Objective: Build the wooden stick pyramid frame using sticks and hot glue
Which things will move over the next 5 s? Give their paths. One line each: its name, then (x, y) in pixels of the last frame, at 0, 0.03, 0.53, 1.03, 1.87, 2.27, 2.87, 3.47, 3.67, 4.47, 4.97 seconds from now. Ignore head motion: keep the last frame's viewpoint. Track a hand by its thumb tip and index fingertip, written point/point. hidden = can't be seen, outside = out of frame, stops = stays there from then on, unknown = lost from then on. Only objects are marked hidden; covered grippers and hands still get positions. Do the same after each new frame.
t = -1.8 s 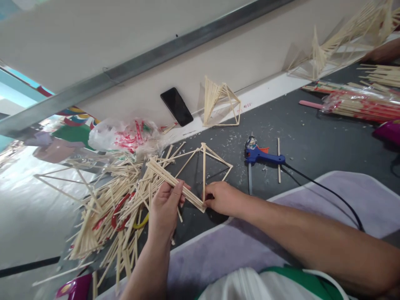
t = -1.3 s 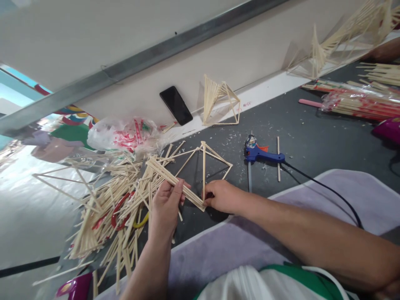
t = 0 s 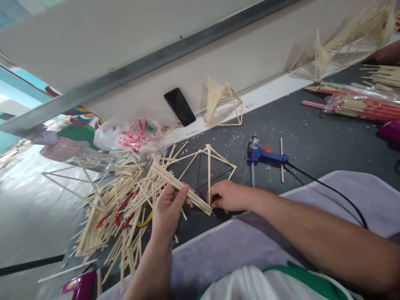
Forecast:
wooden stick pyramid frame: (198, 176) (198, 176) (198, 175) (198, 175) (197, 178) (197, 177) (192, 180) (194, 179) (197, 179) (186, 204) (186, 204)
single wooden stick: hidden hidden hidden hidden hidden hidden hidden hidden hidden (240, 256) (232, 282)
left hand: (187, 189)/(187, 187) (187, 189)/(187, 187) (187, 188)/(188, 186) (188, 185)/(188, 184) (179, 190)/(182, 188) (138, 186)/(133, 178) (132, 197)/(127, 202) (139, 190)/(134, 193) (126, 192)/(121, 196) (192, 246)/(193, 249) (186, 253)/(193, 254)
right hand: (214, 208)/(209, 209) (214, 209)/(209, 209) (216, 208)/(209, 208) (216, 209)/(210, 207) (211, 209)/(207, 208) (209, 211)/(209, 211) (213, 214)/(210, 215) (209, 210)/(210, 209) (208, 208)/(210, 202) (206, 224)/(209, 227) (193, 263)/(196, 255)

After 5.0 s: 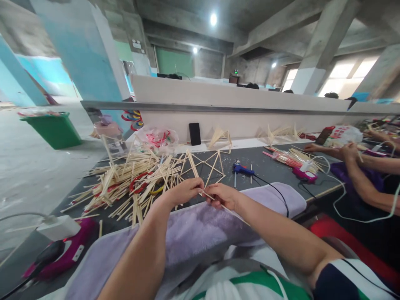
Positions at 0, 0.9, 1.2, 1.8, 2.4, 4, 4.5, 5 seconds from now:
single wooden stick: (224, 208) (209, 192) (197, 190) (184, 188) (153, 177) (169, 188) (150, 202) (146, 206)
blue hot glue gun: (242, 170) (242, 170) (237, 167) (246, 158) (206, 183) (244, 186) hidden hidden
left hand: (201, 191)/(203, 194) (203, 173)/(203, 173) (194, 169)/(194, 168) (186, 167)/(187, 167) (155, 163)/(154, 162) (176, 168)/(180, 170) (153, 183)/(161, 181) (147, 196)/(160, 191)
right hand: (205, 194)/(204, 196) (211, 176)/(208, 178) (242, 171)/(239, 163) (246, 164)/(247, 156) (199, 195)/(197, 194) (249, 188)/(245, 183) unknown

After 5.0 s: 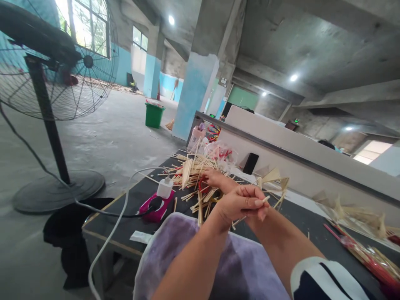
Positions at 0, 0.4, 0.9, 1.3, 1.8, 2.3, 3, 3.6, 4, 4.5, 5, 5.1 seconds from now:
single wooden stick: (251, 210) (253, 211) (255, 204) (256, 201) (257, 206) (255, 204) (249, 202) (250, 202) (246, 203) (241, 204) stops
red and yellow scissors: (203, 182) (219, 171) (257, 167) (283, 191) (272, 208) (301, 205) (269, 204) (263, 205) (263, 205) (261, 206) stops
left hand: (261, 204)/(264, 205) (265, 203)/(266, 204) (263, 196)/(262, 198) (264, 189)/(260, 188) (270, 198)/(266, 198) (268, 185)/(264, 184) (259, 187)/(257, 186) (261, 192)/(257, 189) (256, 192)/(254, 188) (254, 193)/(252, 193) stops
right hand: (205, 182)/(205, 181) (226, 168)/(223, 167) (273, 160)/(270, 158) (302, 190)/(297, 185) (279, 205)/(267, 206) (303, 221)/(295, 194) (270, 216)/(270, 195) (263, 215)/(264, 196) (262, 214)/(263, 196) (261, 212)/(260, 199) stops

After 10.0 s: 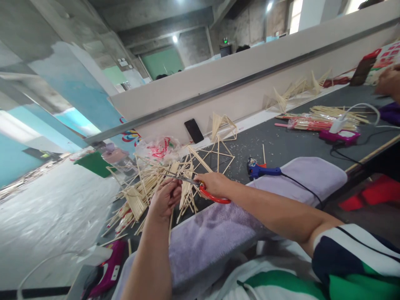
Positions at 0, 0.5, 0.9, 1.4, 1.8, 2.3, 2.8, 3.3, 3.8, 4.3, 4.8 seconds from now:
right hand: (201, 191)/(196, 183) (203, 187)/(197, 183) (203, 188)/(197, 182) (204, 186)/(196, 182) (203, 188)/(197, 181) (204, 186)/(197, 182) (204, 189)/(197, 182) (205, 188)/(198, 182) (204, 192)/(197, 183) (203, 188)/(197, 186) (208, 195)/(199, 193)

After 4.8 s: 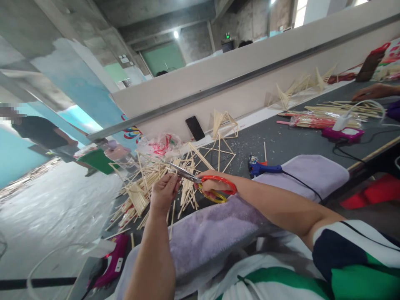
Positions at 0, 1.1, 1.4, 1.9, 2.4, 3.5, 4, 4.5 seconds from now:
single wooden stick: (174, 207) (175, 215) (168, 219) (155, 221) (160, 223) (169, 216) (148, 205) hidden
red and yellow scissors: (201, 181) (199, 173) (181, 162) (161, 151) (162, 156) (174, 181) (174, 189) hidden
left hand: (179, 177)/(180, 183) (149, 176)/(153, 178) (142, 178)/(148, 179) (134, 182)/(142, 184) (137, 180)/(144, 183) (140, 179)/(145, 184) (136, 180)/(139, 185) (167, 136)/(168, 135)
right hand: (208, 191)/(199, 190) (202, 182)/(194, 179) (176, 169)/(174, 167) (155, 157)/(156, 157) (160, 164)/(157, 161) (162, 187)/(170, 187) (175, 191)/(173, 187) unknown

